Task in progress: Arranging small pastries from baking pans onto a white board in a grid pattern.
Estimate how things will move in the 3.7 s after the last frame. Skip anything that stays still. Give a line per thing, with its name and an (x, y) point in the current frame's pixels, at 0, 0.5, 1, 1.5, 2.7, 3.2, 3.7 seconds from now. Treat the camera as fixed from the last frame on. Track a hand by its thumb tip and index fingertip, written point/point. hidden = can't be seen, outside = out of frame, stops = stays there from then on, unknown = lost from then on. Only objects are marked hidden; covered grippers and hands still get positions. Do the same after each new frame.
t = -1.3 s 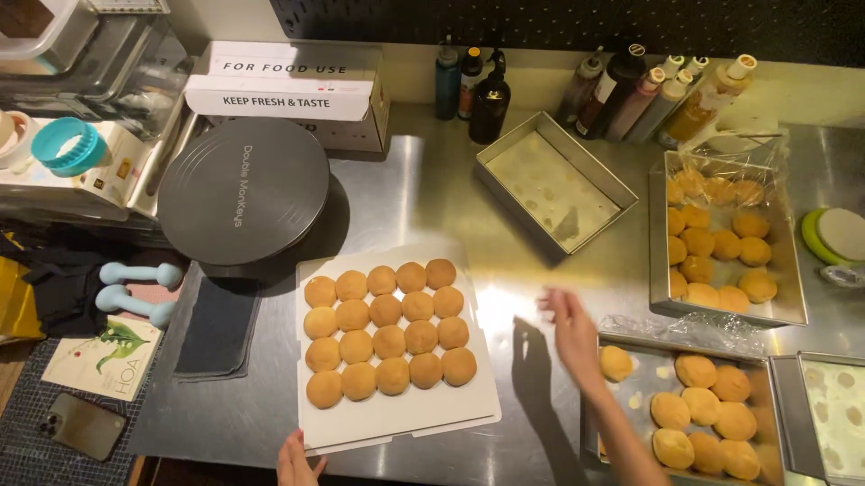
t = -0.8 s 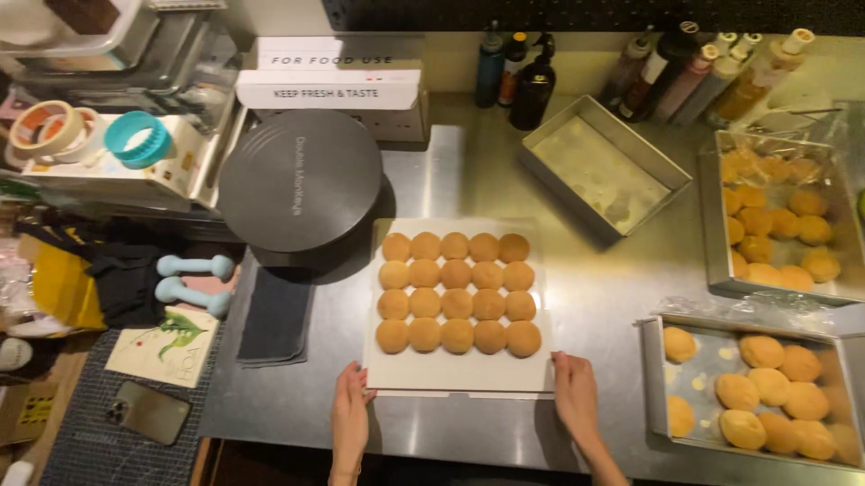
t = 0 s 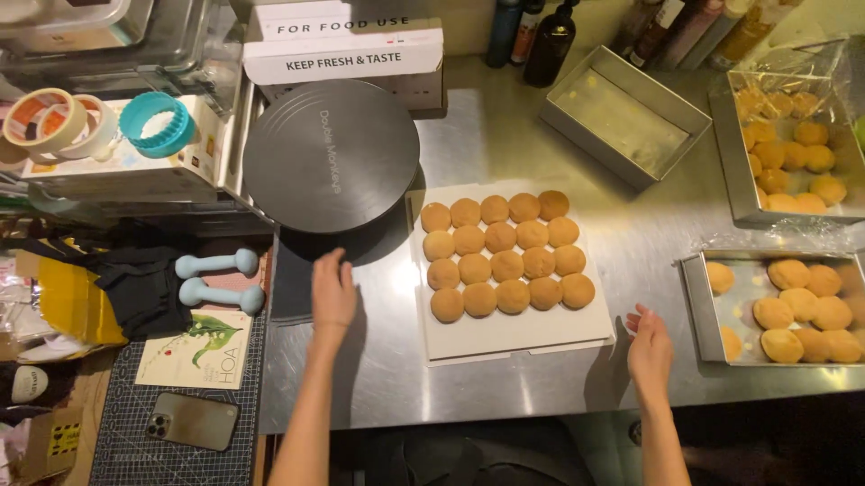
left hand: (349, 265)/(341, 252) (420, 348)/(417, 338) (424, 343)/(411, 332) (357, 354)/(348, 345) (314, 348)/(298, 330) (317, 352)/(299, 336) (315, 357)/(295, 341)
right hand: (649, 314)/(638, 307) (634, 317)/(621, 311) (633, 309)/(614, 308) (636, 285)/(642, 273) (659, 337)/(677, 328) (668, 312)/(667, 301) (659, 315)/(653, 304)

